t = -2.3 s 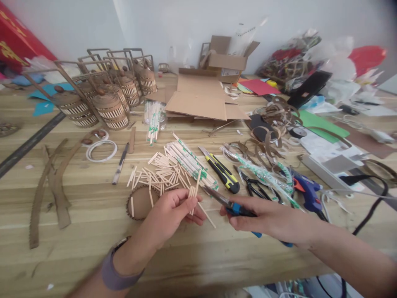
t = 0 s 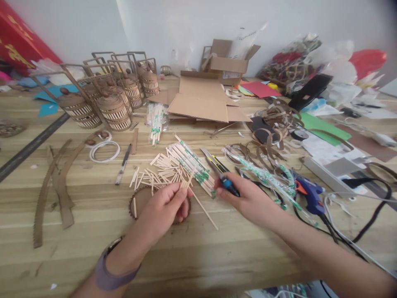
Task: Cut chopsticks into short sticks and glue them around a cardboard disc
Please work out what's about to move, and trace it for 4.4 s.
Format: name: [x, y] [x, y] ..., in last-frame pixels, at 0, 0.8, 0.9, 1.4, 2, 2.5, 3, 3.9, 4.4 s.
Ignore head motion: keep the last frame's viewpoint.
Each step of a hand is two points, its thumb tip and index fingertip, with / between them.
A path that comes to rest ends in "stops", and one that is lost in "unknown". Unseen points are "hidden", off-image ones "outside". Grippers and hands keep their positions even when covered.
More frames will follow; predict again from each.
blue-handled pliers: [225, 180] [197, 190] [197, 189] [202, 200] [201, 192] [200, 195] [216, 179] [202, 191] [220, 200]
bare wooden chopstick: [201, 206] [201, 206] [201, 206] [201, 206] hidden hidden [209, 171] [185, 166] [192, 165]
small bunch of short wooden sticks: [185, 187] [189, 199] [189, 200] [192, 208] [190, 201] [160, 171] hidden hidden hidden
left hand: [193, 188]/[192, 201] [186, 201]/[188, 206] [187, 200]/[189, 205] [205, 199]/[203, 200] [199, 189]/[198, 194] [167, 168]/[171, 174] [174, 173]/[176, 166] [200, 188]/[201, 192] [197, 188]/[198, 200]
right hand: [216, 191]/[215, 191] [203, 196]/[202, 195] [204, 195]/[204, 194] [199, 211]/[195, 204] [193, 206]/[193, 188] [203, 203]/[198, 190] [211, 187]/[209, 187] [192, 206]/[193, 186] [217, 214]/[212, 211]

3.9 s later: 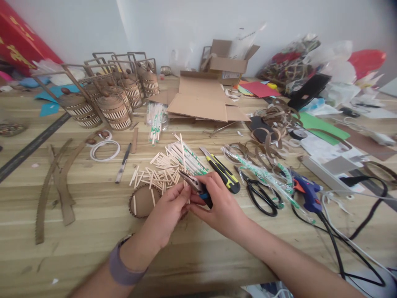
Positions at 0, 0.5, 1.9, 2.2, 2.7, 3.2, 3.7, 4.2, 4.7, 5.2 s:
blue-handled pliers: [200, 189] [219, 198] [213, 204] [212, 204] [212, 205] [212, 204] [212, 205] [209, 203] [207, 184] [201, 183]
bare wooden chopstick: [184, 164] [191, 163] [214, 177] [215, 177] [216, 178] [216, 178] [217, 178] [214, 175] [226, 151] [225, 169]
short wooden stick: hidden [185, 186] [198, 202] [198, 200] [200, 200] [199, 200] [200, 201] [197, 198] hidden hidden
left hand: [198, 185]/[199, 190] [196, 186]/[196, 197] [208, 203]/[206, 214] [204, 199]/[203, 215] [204, 198]/[205, 214] [202, 199]/[202, 217] [203, 199]/[201, 218] [198, 196]/[198, 213] [188, 188]/[188, 204] [183, 194]/[184, 199]
right hand: [191, 203]/[192, 184] [216, 211]/[211, 209] [211, 217]/[212, 217] [211, 219]/[209, 215] [206, 216]/[211, 214] [215, 219]/[210, 218] [212, 220]/[210, 222] [209, 219]/[210, 220] [208, 186]/[200, 176] [196, 186]/[202, 187]

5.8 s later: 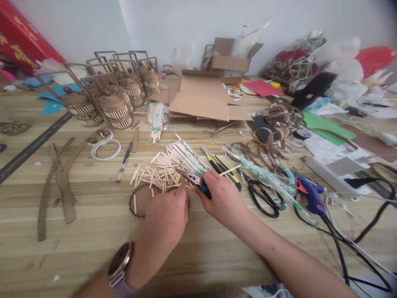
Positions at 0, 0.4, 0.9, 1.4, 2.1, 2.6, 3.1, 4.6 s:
blue-handled pliers: [200, 183] [210, 177] [201, 195] [195, 195] [199, 196] [191, 194] [210, 196] [209, 200]
bare wooden chopstick: [227, 171] [227, 168] [214, 173] [190, 162] [186, 163] [178, 160] [200, 169] [209, 176]
short wooden stick: hidden hidden hidden hidden hidden hidden [189, 188] [194, 195]
left hand: [182, 195]/[183, 200] [187, 184]/[187, 197] [197, 194]/[197, 208] [192, 190]/[191, 193] [191, 181]/[190, 191] [186, 177]/[185, 187] [196, 188]/[199, 206] [200, 197]/[198, 212]
right hand: [197, 187]/[202, 188] [199, 181]/[203, 185] [198, 202]/[186, 180] [188, 204]/[187, 172] [188, 203]/[191, 203] [196, 215]/[186, 201] [221, 217]/[213, 213] [217, 219]/[212, 217]

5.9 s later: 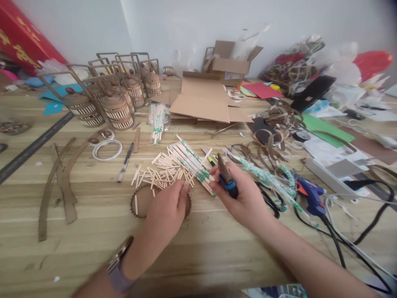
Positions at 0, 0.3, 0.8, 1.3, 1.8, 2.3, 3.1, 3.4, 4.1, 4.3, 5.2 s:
blue-handled pliers: [228, 180] [203, 182] [201, 186] [199, 186] [198, 186] [197, 186] [221, 213] [212, 206] stops
bare wooden chopstick: [207, 156] [220, 169] [220, 175] [220, 175] [219, 176] [218, 176] [206, 178] [211, 179] [213, 182] [213, 182] [210, 180]
left hand: [185, 186]/[185, 198] [180, 195]/[186, 193] [181, 199]/[183, 199] [179, 199]/[182, 200] [179, 198]/[180, 201] [179, 198]/[181, 201] [199, 191]/[198, 204] [201, 197]/[202, 210] [202, 200]/[200, 216] stops
right hand: [211, 182]/[213, 183] [199, 185]/[199, 184] [199, 189]/[202, 190] [198, 190]/[201, 190] [197, 191]/[200, 189] [197, 191]/[199, 189] [218, 231]/[213, 226] [210, 223]/[205, 221] [208, 223]/[206, 221] [208, 222]/[207, 223] [207, 221]/[206, 220]

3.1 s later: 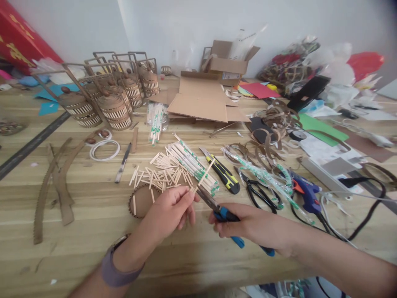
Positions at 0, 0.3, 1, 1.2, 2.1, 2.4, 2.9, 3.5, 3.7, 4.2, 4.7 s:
blue-handled pliers: [220, 212] [211, 205] [209, 205] [210, 207] [208, 204] [206, 204] [208, 204] [216, 178] [201, 180] [200, 185] [215, 181]
bare wooden chopstick: [204, 177] [210, 178] [211, 181] [211, 181] [208, 179] [208, 180] [209, 181] [202, 155] [202, 160] [202, 175] [201, 190]
left hand: [198, 190]/[197, 203] [200, 196]/[201, 209] [200, 199]/[198, 215] [200, 198]/[197, 217] [199, 198]/[195, 215] [198, 197]/[195, 214] [200, 199]/[194, 218] [187, 183]/[186, 198] [185, 190]/[186, 200] [183, 195]/[185, 202] [191, 182]/[190, 195]
right hand: [217, 229]/[211, 225] [208, 222]/[204, 220] [206, 221]/[204, 220] [206, 221]/[206, 222] [206, 220]/[204, 219] [207, 222]/[204, 220] [204, 216]/[210, 222] [207, 181]/[205, 180] [197, 183]/[195, 179] [195, 187]/[200, 189] [203, 186]/[202, 187]

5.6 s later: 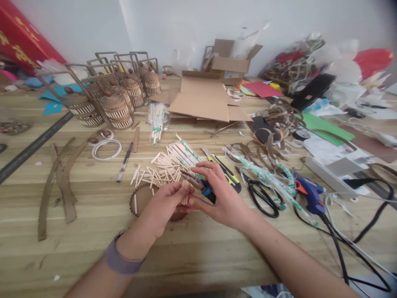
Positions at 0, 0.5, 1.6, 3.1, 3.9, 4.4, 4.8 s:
blue-handled pliers: [203, 187] [193, 193] [210, 202] [211, 206] [212, 205] [220, 182] [199, 188]
bare wooden chopstick: [187, 199] hidden [198, 201] [200, 199] [201, 197] hidden hidden
left hand: [197, 187]/[195, 194] [195, 196]/[196, 191] [209, 201]/[205, 216] [207, 202]/[201, 219] [207, 202]/[198, 221] [195, 195]/[192, 208] [183, 198]/[186, 200]
right hand: [191, 199]/[189, 172] [185, 208]/[186, 174] [203, 216]/[208, 224] [201, 217]/[206, 227] [201, 216]/[205, 225] [215, 188]/[213, 184] [198, 192]/[202, 192]

